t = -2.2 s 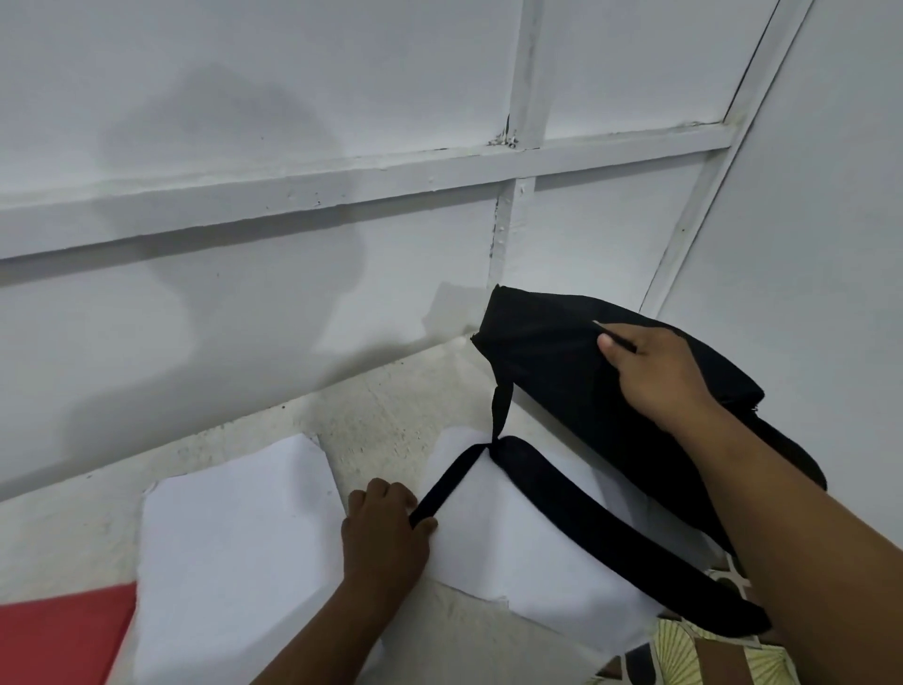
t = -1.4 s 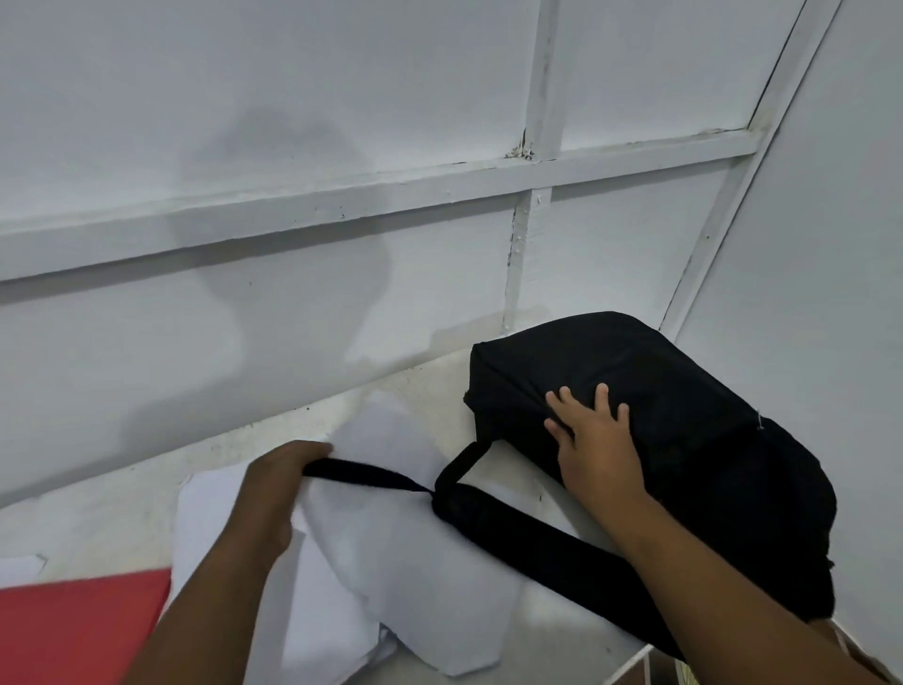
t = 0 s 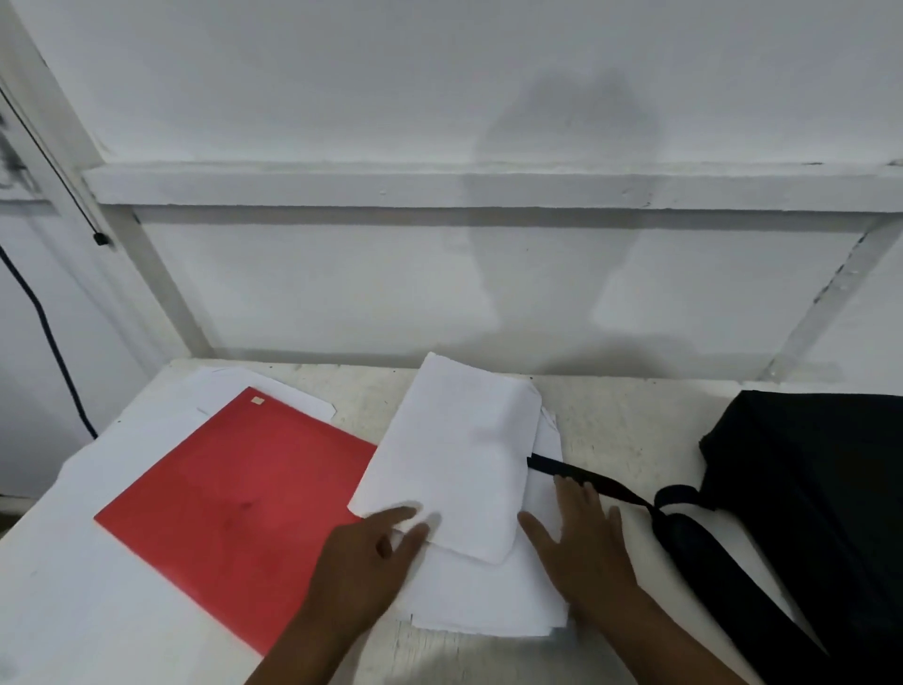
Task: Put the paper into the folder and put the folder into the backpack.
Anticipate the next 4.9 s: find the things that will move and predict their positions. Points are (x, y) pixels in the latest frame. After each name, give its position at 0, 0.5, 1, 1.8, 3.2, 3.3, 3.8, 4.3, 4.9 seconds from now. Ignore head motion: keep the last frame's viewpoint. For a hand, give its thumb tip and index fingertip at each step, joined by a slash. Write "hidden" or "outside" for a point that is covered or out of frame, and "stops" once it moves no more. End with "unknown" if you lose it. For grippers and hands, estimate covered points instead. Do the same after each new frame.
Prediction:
red plastic folder: (240, 508) (240, 508) (240, 508) (240, 508) (240, 508) (240, 508) (240, 508) (213, 490) (186, 510)
stack of white papers: (487, 579) (487, 579) (486, 520) (489, 518) (483, 510) stops
white paper sheet: (451, 455) (490, 495) (485, 509) (489, 510) hidden hidden hidden hidden hidden
white paper sheet: (85, 551) (85, 551) (85, 551) (85, 551) (85, 551) (85, 551) outside outside outside
left hand: (427, 526)/(422, 508) (429, 538)/(429, 530) (433, 531)/(414, 546) (450, 649)/(447, 506) (272, 537)/(278, 518) (238, 553)/(242, 533) (90, 529)/(66, 519) (55, 542)/(24, 524) outside
right hand: (528, 507)/(563, 468) (610, 489)/(649, 471) (544, 525)/(570, 486) (538, 551)/(562, 502) (449, 502)/(450, 477) (403, 518)/(400, 492) (166, 628)/(215, 503) (180, 584)/(223, 528) (171, 566)/(213, 550)

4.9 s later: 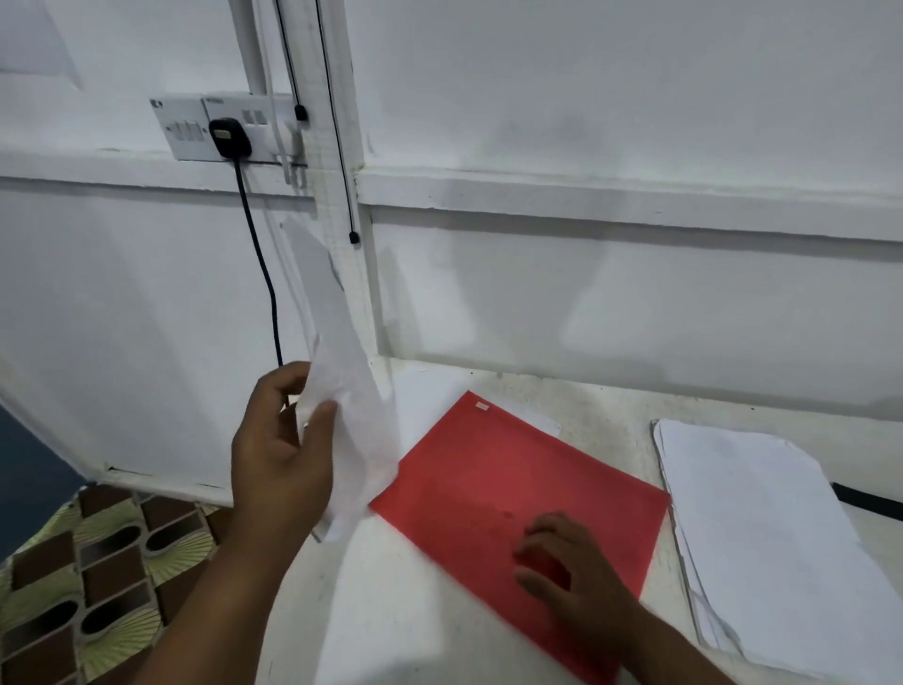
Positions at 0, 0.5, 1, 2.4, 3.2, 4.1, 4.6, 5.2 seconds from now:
red plastic folder: (522, 516) (584, 545) (584, 545) (584, 545) (584, 545) (555, 476) (555, 487) (513, 503)
white paper sheet: (341, 388) (617, 415) (830, 537) (841, 540) hidden hidden hidden hidden
white paper sheet: (430, 388) (430, 388) (430, 388) (430, 388) (430, 388) (433, 409) (432, 417) (397, 314)
left hand: (334, 399)/(322, 372) (556, 406)/(539, 349) (701, 529)/(695, 455) (717, 562)/(695, 529) (475, 475)/(487, 465) (385, 424)/(348, 415) (396, 404)/(383, 425) (347, 327)/(345, 312)
right hand: (513, 572)/(513, 557) (676, 475)/(643, 464) (863, 537)/(859, 497) (876, 594)/(886, 572) (612, 537)/(605, 524) (535, 510)/(525, 511) (531, 527)/(525, 520) (486, 552)/(501, 521)

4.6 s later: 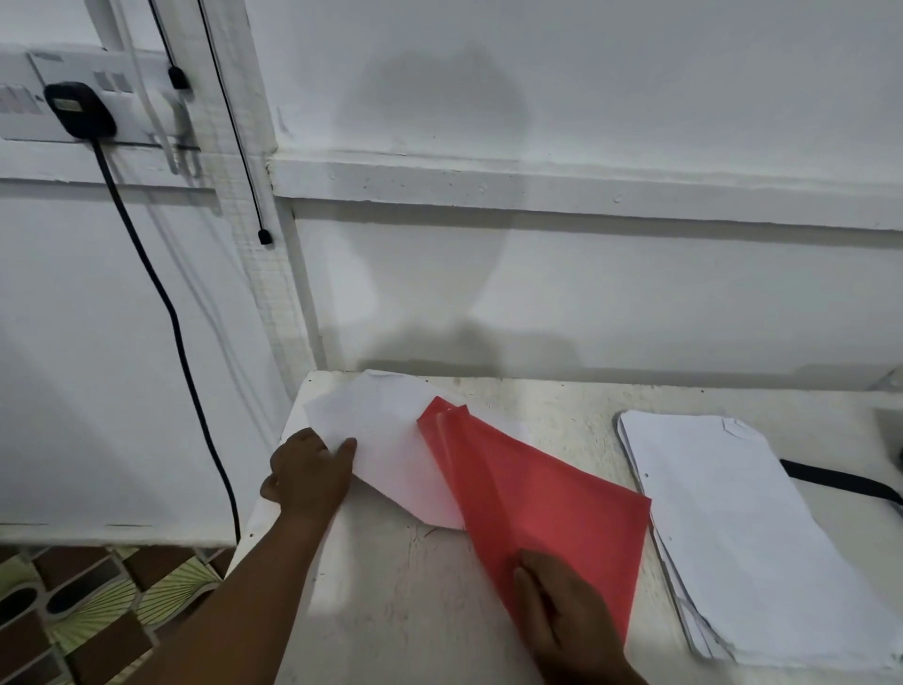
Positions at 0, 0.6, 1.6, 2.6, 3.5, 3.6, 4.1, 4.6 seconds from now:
red plastic folder: (536, 516) (490, 536) stops
stack of white papers: (741, 537) (741, 537) (741, 537) (724, 535) (720, 533) (725, 516) (769, 402) (749, 501)
white paper sheet: (388, 441) (341, 344) (751, 510) (742, 533) hidden hidden hidden hidden
left hand: (345, 434)/(331, 460) (276, 371)/(271, 352) (754, 514)/(667, 466) (697, 564)/(676, 533) (680, 562)/(679, 539) (685, 556)/(687, 529) (770, 460)/(762, 450) (734, 505)/(737, 448)
right hand: (519, 572)/(509, 559) (474, 615)/(482, 563) (855, 519)/(852, 494) (853, 562)/(815, 527) (835, 533)/(808, 498) (852, 525)/(827, 492) outside (881, 514)/(873, 480)

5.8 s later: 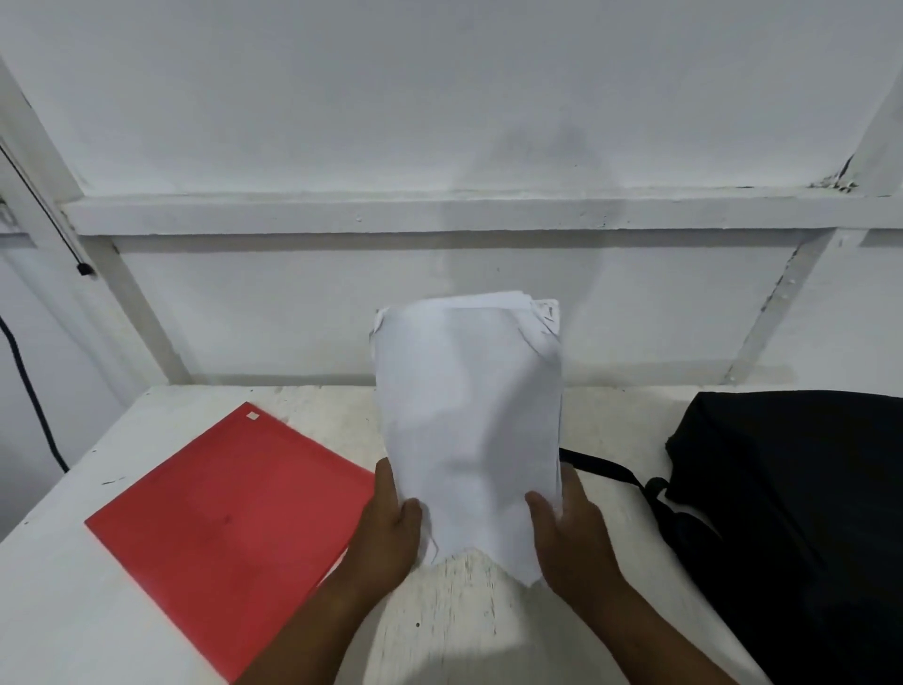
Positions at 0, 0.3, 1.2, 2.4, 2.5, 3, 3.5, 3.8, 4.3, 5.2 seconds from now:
red plastic folder: (229, 525) (229, 525) (181, 499) (106, 445) (130, 453) (224, 530) (236, 530) (244, 523) (261, 521) (266, 511)
stack of white papers: (470, 431) (494, 508) (503, 513) (503, 513) (503, 513) (503, 513) (503, 513) (503, 513) (503, 513) (488, 517)
left hand: (414, 505)/(420, 471) (427, 547)/(434, 515) (260, 502)/(273, 532) outside/(0, 469) outside/(9, 461) (157, 557)/(198, 509) (231, 550)/(251, 527) (301, 535)/(331, 497) (381, 533)/(360, 516) (381, 533)/(380, 483)
right hand: (532, 493)/(535, 465) (557, 534)/(552, 512) (354, 531)/(360, 493) (184, 466)/(220, 441) (206, 464)/(238, 432) (306, 544)/(315, 506) (270, 570)/(316, 507) (322, 552)/(354, 508) (431, 555)/(460, 517) (507, 561)/(564, 527)

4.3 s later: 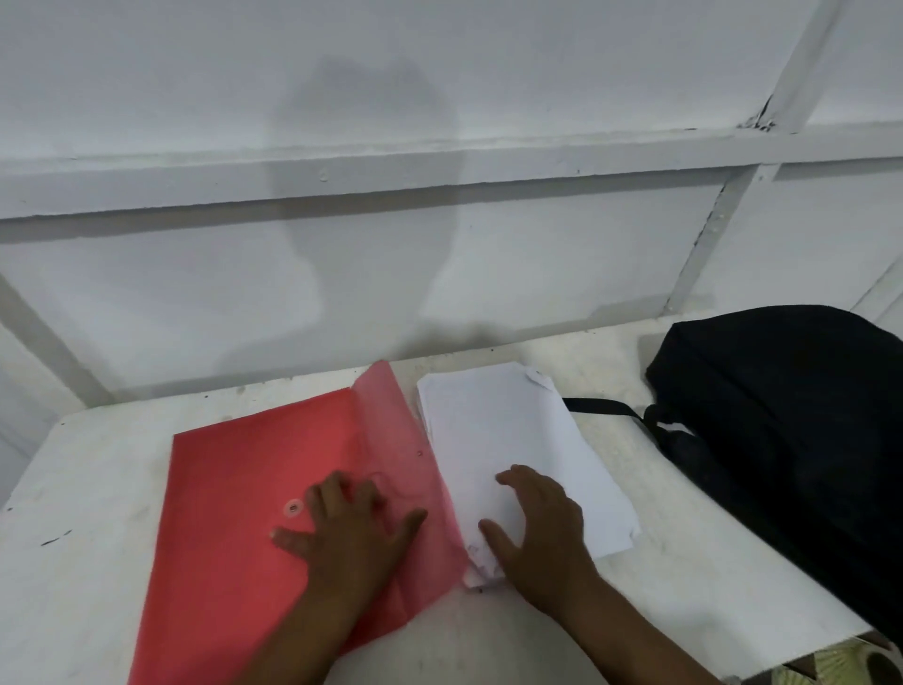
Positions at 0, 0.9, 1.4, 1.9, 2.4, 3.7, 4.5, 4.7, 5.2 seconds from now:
red plastic folder: (282, 534) (289, 522) (285, 519) (288, 524) (285, 529) (292, 521) (298, 527) (295, 530) (311, 526)
stack of white papers: (515, 466) (508, 473) (512, 478) (517, 378) (481, 435) (454, 446) (407, 496) (404, 497) (328, 522)
left hand: (420, 512)/(384, 502) (424, 512)/(400, 464) (425, 515)/(400, 466) (426, 515)/(399, 464) (378, 508)/(361, 473) (353, 483)/(343, 451) (274, 488)/(271, 467) (204, 549)/(177, 515) (185, 546)/(176, 507)
right hand: (484, 520)/(497, 478) (546, 507)/(585, 465) (566, 473)/(556, 456) (583, 393)/(567, 350) (541, 442)/(521, 396) (503, 437)/(479, 401) (451, 489)/(455, 445) (447, 487)/(448, 438) (389, 491)/(372, 484)

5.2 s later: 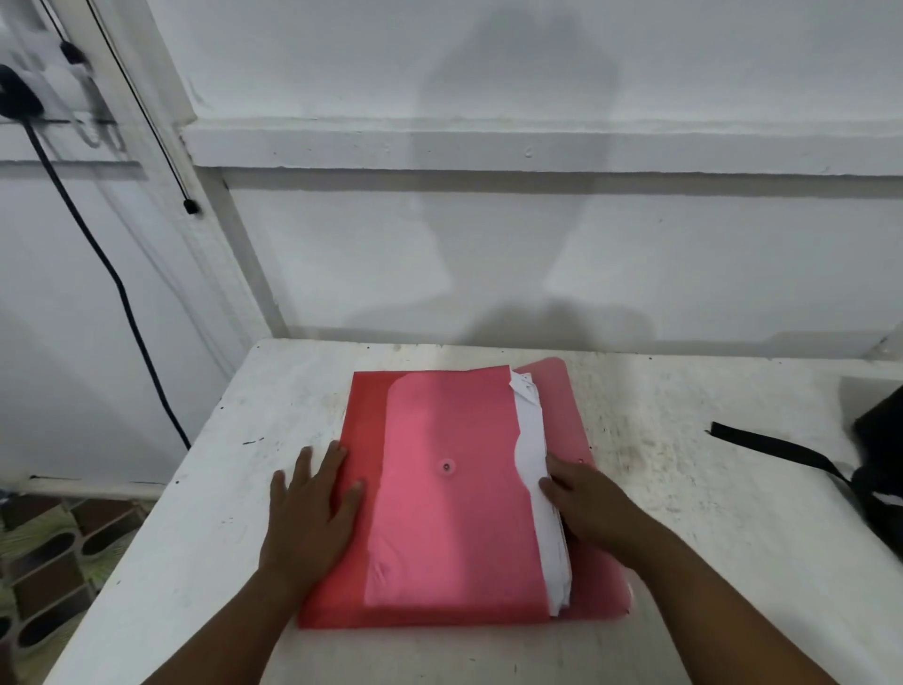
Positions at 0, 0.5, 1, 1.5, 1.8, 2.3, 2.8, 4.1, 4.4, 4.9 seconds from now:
red plastic folder: (451, 491) (449, 492) (450, 490) (451, 487) (454, 490) (455, 490) (455, 491) (458, 503) (431, 518) (434, 530)
stack of white papers: (466, 491) (433, 488) (432, 486) (437, 484) (437, 486) (439, 486) (439, 485) (437, 499) (424, 517) (426, 536)
left hand: (356, 480)/(343, 442) (368, 485)/(345, 443) (370, 486)/(348, 441) (374, 486)/(346, 441) (373, 486)/(347, 440) (374, 486)/(346, 440) (374, 485)/(346, 441) (375, 494)/(346, 448) (365, 499)/(347, 450) (367, 512)/(316, 548)
right hand: (538, 481)/(520, 469) (528, 488)/(514, 487) (509, 472)/(505, 437) (510, 451)/(511, 428) (506, 497)/(503, 456) (506, 487)/(498, 441) (488, 509)/(489, 443) (560, 477)/(562, 466) (458, 523)/(479, 468) (488, 540)/(486, 475)

